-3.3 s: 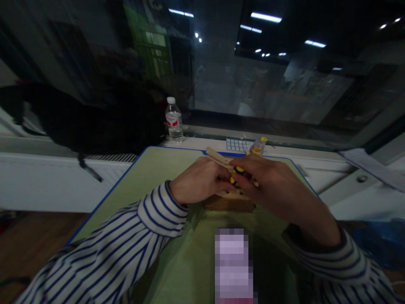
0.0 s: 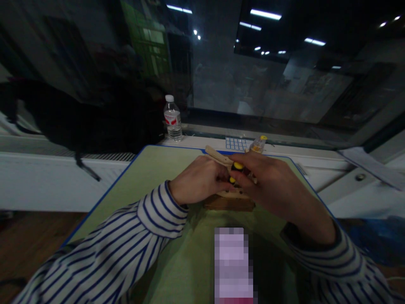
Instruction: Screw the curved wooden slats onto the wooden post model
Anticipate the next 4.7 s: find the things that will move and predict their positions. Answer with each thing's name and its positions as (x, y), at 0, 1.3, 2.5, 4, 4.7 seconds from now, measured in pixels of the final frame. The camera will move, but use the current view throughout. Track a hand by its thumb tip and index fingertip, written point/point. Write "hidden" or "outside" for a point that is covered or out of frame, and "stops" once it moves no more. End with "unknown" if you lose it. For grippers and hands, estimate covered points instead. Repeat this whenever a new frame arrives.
left hand: (236, 187)/(229, 190) (235, 187)/(229, 189) (231, 186)/(231, 189) (213, 185)/(215, 172) (201, 196)/(207, 180)
right hand: (235, 174)/(227, 160) (234, 173)/(228, 162) (234, 173)/(229, 163) (236, 175)/(226, 167) (244, 180)/(228, 167)

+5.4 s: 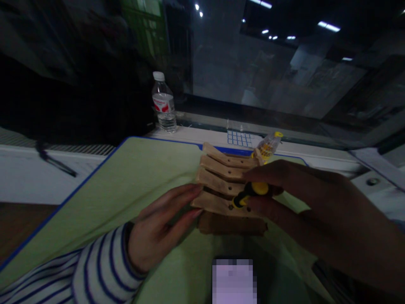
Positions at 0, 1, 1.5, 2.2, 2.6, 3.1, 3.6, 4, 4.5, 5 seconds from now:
right hand: (255, 204)/(239, 182) (259, 205)/(243, 191) (255, 211)/(234, 192) (256, 204)/(232, 186) (249, 205)/(231, 179) (259, 202)/(238, 188) (254, 200)/(245, 187) (248, 208)/(237, 187) (252, 208)/(234, 194) (249, 200)/(242, 185)

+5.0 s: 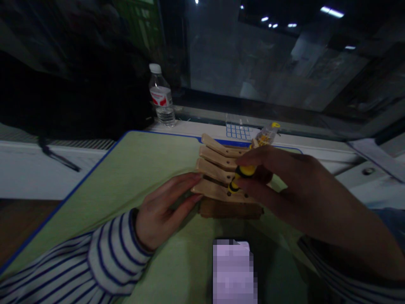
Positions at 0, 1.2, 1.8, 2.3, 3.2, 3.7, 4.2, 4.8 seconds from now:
left hand: (196, 197)/(203, 180) (197, 196)/(205, 178) (237, 194)/(234, 178) (236, 186)/(238, 183) (236, 189)/(234, 185) (234, 188)/(236, 187) (242, 192)/(235, 185) (240, 191)/(239, 187)
right hand: (244, 184)/(238, 171) (250, 187)/(236, 177) (246, 185)/(239, 173) (250, 185)/(233, 176) (246, 183)/(232, 165) (244, 182)/(234, 176) (240, 181)/(234, 172) (248, 183)/(228, 174)

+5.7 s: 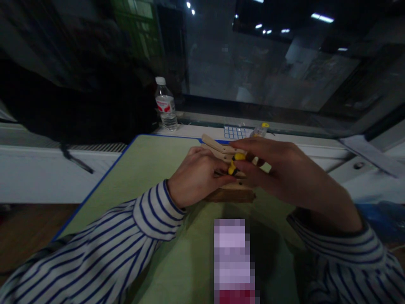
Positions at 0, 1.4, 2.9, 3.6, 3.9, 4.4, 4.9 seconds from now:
left hand: (235, 179)/(233, 175) (233, 180)/(230, 179) (230, 182)/(228, 183) (230, 181)/(229, 181) (233, 180)/(227, 182) (230, 180)/(232, 181) (233, 181)/(232, 180)
right hand: (240, 168)/(225, 152) (240, 169)/(226, 164) (240, 165)/(224, 157) (234, 166)/(228, 160) (236, 168)/(224, 154) (235, 166)/(224, 161) (233, 168)/(228, 162)

